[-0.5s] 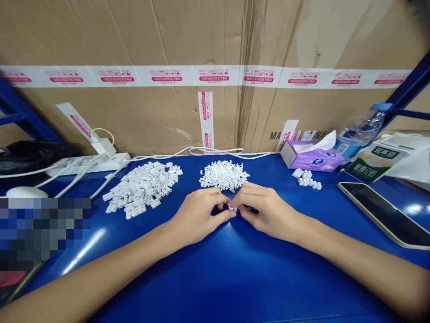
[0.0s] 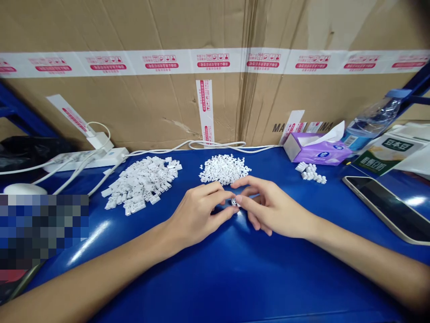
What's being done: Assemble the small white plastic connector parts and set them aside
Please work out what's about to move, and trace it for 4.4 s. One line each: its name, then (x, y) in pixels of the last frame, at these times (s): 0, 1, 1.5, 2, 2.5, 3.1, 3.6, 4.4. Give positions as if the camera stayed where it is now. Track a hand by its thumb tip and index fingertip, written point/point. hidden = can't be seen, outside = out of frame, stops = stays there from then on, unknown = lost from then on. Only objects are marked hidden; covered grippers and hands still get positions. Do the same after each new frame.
left hand: (235, 207)/(235, 201) (235, 209)/(235, 201) (232, 206)/(233, 199) (232, 205)/(233, 199) (232, 205)/(232, 197) (209, 188)/(213, 182) (211, 189)/(217, 187) (218, 195)/(221, 200)
right hand: (234, 198)/(231, 188) (232, 200)/(234, 194) (232, 200)/(239, 184) (242, 194)/(242, 193) (239, 202)/(229, 182) (246, 204)/(238, 188) (249, 198)/(244, 193) (241, 207)/(235, 193)

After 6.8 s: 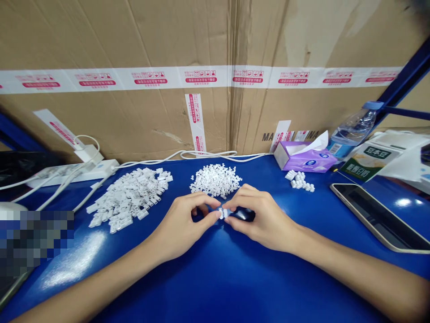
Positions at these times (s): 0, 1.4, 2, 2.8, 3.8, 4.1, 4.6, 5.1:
left hand: (220, 211)/(224, 210) (222, 213)/(224, 216) (208, 209)/(212, 204) (215, 241)/(208, 205) stops
right hand: (227, 218)/(223, 214) (227, 217)/(221, 210) (227, 215)/(222, 208) (230, 234)/(227, 202) (228, 245)/(209, 215) (231, 228)/(232, 197) (281, 185)/(266, 183) (291, 179)/(273, 175)

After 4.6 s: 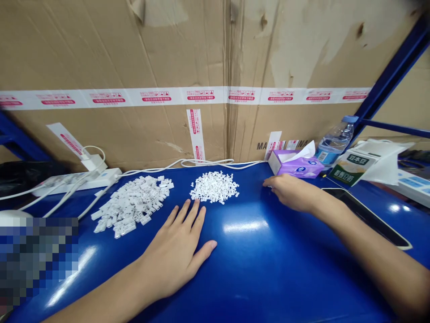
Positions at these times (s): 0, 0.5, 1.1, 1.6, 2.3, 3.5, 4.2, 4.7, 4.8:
small white plastic connector: hidden hidden hidden hidden (211, 229) (220, 219) stops
left hand: (215, 243)/(207, 210) (215, 242)/(207, 209) (181, 203)/(183, 194) (167, 191)/(167, 193) (207, 229)/(211, 230) (214, 226)/(217, 215) (194, 196)/(197, 197) (204, 211)/(208, 213) (207, 216)/(212, 215)
right hand: (275, 191)/(262, 188) (284, 184)/(268, 181) (241, 202)/(234, 192) (241, 199)/(236, 190) (241, 199)/(236, 192) (242, 198)/(237, 191) (241, 199)/(235, 197) (235, 206)/(228, 205) (232, 207)/(220, 206)

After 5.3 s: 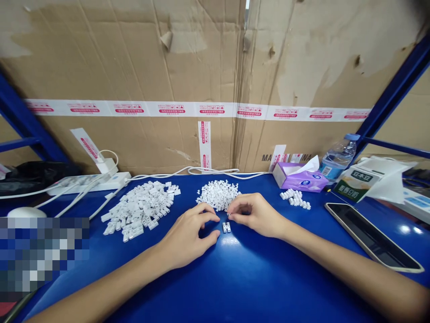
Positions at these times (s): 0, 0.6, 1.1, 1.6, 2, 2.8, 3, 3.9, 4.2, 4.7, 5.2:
left hand: (218, 231)/(223, 224) (221, 233)/(227, 225) (222, 233)/(225, 229) (222, 233)/(225, 230) (222, 232)/(225, 231) (222, 232)/(225, 230) (223, 231)/(225, 231) (223, 233)/(225, 231) (223, 232)/(225, 229) (210, 218)/(214, 216) (197, 205)/(200, 205)
right hand: (229, 219)/(228, 218) (230, 229)/(228, 233) (230, 228)/(227, 234) (230, 229)/(226, 233) (228, 230)/(225, 235) (236, 239)/(226, 235) (236, 241)/(228, 234) (236, 238)/(228, 230) (239, 231)/(234, 220) (246, 210)/(246, 188) (245, 210)/(244, 191)

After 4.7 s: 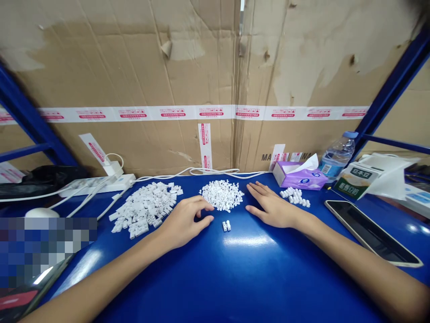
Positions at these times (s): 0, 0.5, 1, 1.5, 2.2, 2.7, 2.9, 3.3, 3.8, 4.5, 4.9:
tiny white plastic insert: hidden hidden hidden hidden (206, 211) (221, 222) (223, 222) hidden hidden (224, 219) (225, 226)
left hand: (211, 216)/(215, 214) (198, 204)/(202, 203) (200, 204)/(203, 209) (198, 205)/(201, 211) (204, 211)/(208, 214) (217, 225)/(224, 221) (218, 224)/(223, 224) (225, 224)/(225, 224) (226, 226)/(221, 224) (225, 221)/(228, 223) (223, 225)/(227, 231)
right hand: (246, 208)/(246, 187) (245, 208)/(244, 190) (245, 208)/(244, 190) (245, 208)/(245, 191) (238, 220)/(230, 211) (232, 232)/(221, 219) (227, 232)/(220, 219) (228, 225)/(221, 222) (225, 225)/(220, 221) (231, 232)/(221, 223) (228, 233)/(223, 223)

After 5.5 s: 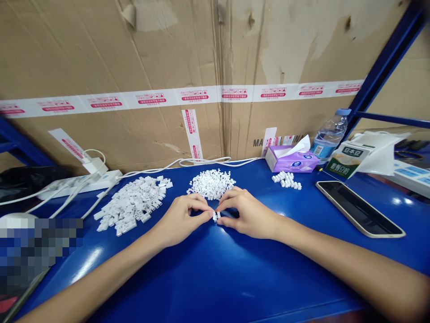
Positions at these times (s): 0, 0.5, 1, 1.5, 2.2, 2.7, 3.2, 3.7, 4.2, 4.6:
left hand: (215, 211)/(215, 222) (212, 213)/(217, 212) (207, 217)/(218, 222) (206, 216)/(217, 219) (207, 217)/(214, 216) (207, 222)/(207, 205) (213, 237)/(209, 210) (211, 236)/(209, 209) (202, 232)/(205, 207) (204, 230)/(206, 206)
right hand: (218, 222)/(215, 217) (218, 223)/(214, 217) (218, 222)/(215, 216) (217, 222)/(215, 216) (217, 221)/(214, 215) (222, 239)/(224, 205) (223, 246)/(220, 207) (221, 233)/(223, 201) (219, 253)/(206, 221) (268, 206)/(258, 191)

